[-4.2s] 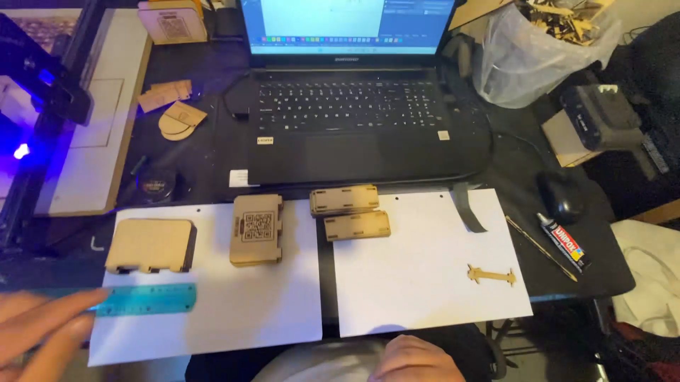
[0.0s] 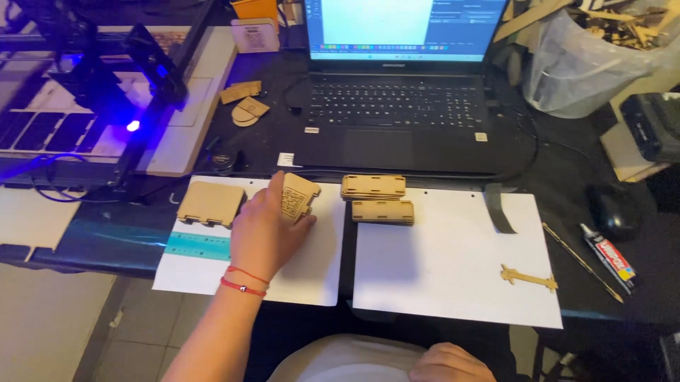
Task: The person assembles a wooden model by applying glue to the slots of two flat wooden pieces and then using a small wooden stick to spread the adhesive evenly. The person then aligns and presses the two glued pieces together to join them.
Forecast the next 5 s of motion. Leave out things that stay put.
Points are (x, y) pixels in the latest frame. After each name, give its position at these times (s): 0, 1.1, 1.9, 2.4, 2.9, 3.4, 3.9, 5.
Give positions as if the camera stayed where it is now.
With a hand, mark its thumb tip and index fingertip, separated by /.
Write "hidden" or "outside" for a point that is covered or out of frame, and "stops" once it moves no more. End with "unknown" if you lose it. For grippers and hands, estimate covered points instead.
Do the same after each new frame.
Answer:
flat slotted wooden piece: (382, 209) (382, 209) (382, 209) (382, 209) (382, 209) (384, 210) (384, 216) (406, 274)
left hand: (312, 220)/(281, 175) (355, 224)/(348, 222) (357, 219)/(348, 224) (348, 220)/(347, 223) (355, 220)/(347, 220) (297, 211)/(284, 196) (317, 242)/(314, 225) (353, 214)/(359, 230)
right hand: outside/(408, 381) (410, 235)/(417, 212) (410, 226)/(415, 220) (408, 228)/(414, 224) (409, 226)/(414, 226) (402, 232)/(412, 204) (409, 232)/(415, 207) (428, 293)/(429, 265)

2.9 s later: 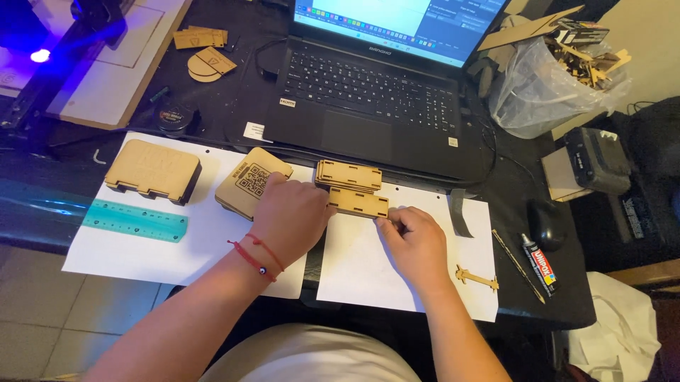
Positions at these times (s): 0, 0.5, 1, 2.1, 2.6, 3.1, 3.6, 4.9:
flat slotted wooden piece: (358, 203) (358, 203) (358, 210) (369, 269) stops
flat slotted wooden piece: hidden hidden hidden (366, 207) (398, 235) (375, 228) (375, 237) (371, 236)
Unipox glue tube: (540, 263) (540, 263) (540, 263) (540, 263) (540, 263) (540, 263) (540, 263) (461, 294)
left hand: (327, 210)/(317, 209) (269, 196)/(255, 177) (291, 233)/(289, 214) (326, 204)/(331, 222) (377, 226)/(386, 238) (352, 226)/(365, 214) (347, 237)/(357, 222) (336, 264)/(343, 249)
right hand: (381, 222)/(384, 222) (375, 229)/(387, 201) (383, 230)/(392, 205) (394, 291)/(396, 263) (423, 274)/(430, 244) (404, 244)/(403, 244) (435, 244)/(436, 234) (468, 310)/(469, 294)

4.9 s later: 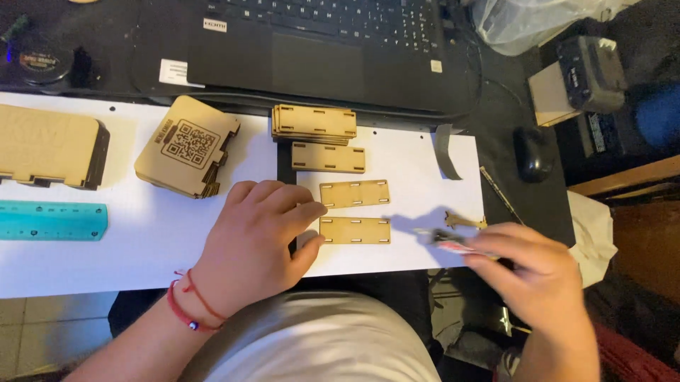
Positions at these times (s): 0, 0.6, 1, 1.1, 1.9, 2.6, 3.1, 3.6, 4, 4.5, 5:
Unipox glue tube: (459, 246) (365, 226) (376, 213) (380, 212) (406, 221) (419, 220) (417, 227) (418, 224) stops
right hand: (468, 263)/(468, 247) (370, 239)/(359, 215) (353, 224)/(356, 215) (360, 219)/(360, 213) (389, 220)/(389, 214) (401, 217)/(402, 218) (393, 229)/(397, 222) stops

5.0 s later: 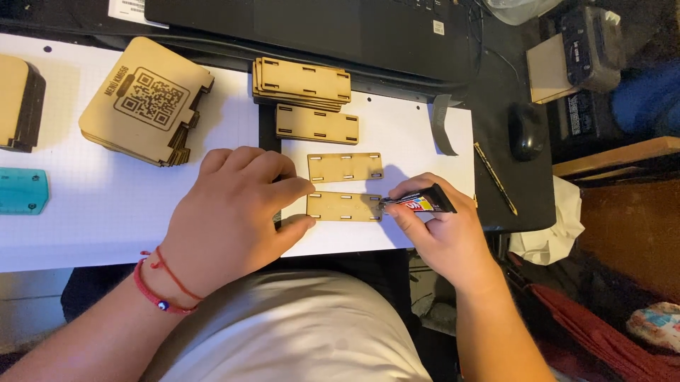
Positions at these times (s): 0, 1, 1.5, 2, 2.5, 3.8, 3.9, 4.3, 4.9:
Unipox glue tube: (421, 202) (459, 208) (424, 221) (430, 206) (425, 223) (395, 230) (397, 227) (407, 230) (404, 236)
left hand: (310, 223)/(301, 199) (309, 224)/(312, 195) (312, 227)/(306, 200) (311, 227)/(305, 200) (311, 224)/(314, 193) (313, 224)/(306, 197) stops
right hand: (391, 205)/(393, 198) (472, 207)/(452, 195) (412, 214)/(409, 205) (442, 212)/(432, 195) (444, 216)/(433, 214) (396, 249)/(382, 254) (404, 238)/(373, 244) (396, 244)/(383, 246) (394, 249)/(384, 239)

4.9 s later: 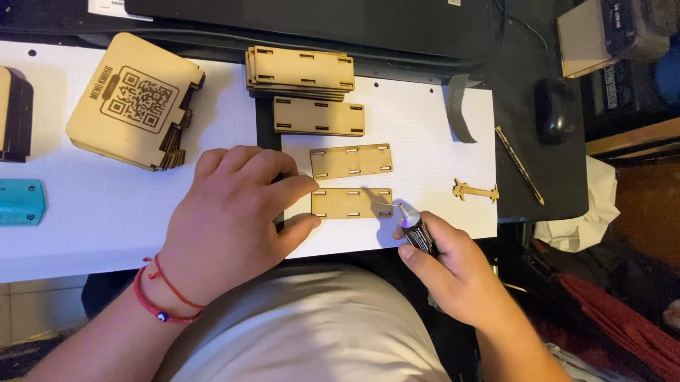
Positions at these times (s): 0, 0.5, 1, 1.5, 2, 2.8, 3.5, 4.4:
Unipox glue tube: (416, 232) (418, 236) (419, 232) (414, 234) (433, 229) (507, 195) (504, 181) (492, 162)
right hand: (405, 247)/(395, 235) (407, 251)/(393, 238) (410, 251)/(405, 242) (408, 255)/(406, 216) (418, 249)/(408, 230) (504, 206)/(502, 182) (508, 193)/(505, 166) (485, 200)/(480, 186)

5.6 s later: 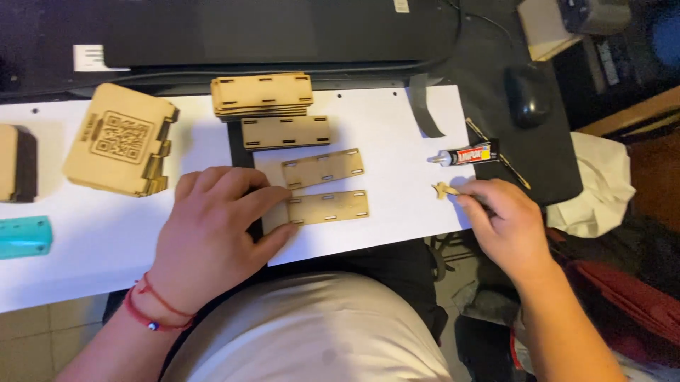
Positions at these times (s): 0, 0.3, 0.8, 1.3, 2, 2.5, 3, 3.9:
small notched wooden stick: (457, 192) (457, 187) (459, 192) (532, 215) (387, 215) (343, 202) (351, 204) (353, 204)
left hand: (293, 228)/(286, 198) (299, 232)/(288, 196) (441, 268)/(449, 199) (457, 260)/(443, 204) (284, 229)/(277, 197) (279, 223)/(272, 201) stops
right hand: (464, 199)/(461, 192) (466, 198)/(456, 184) (463, 202)/(456, 189) (530, 219)/(535, 217) (399, 225)/(393, 217) (356, 213)/(346, 203) (368, 216)/(360, 208) (360, 213)/(354, 203)

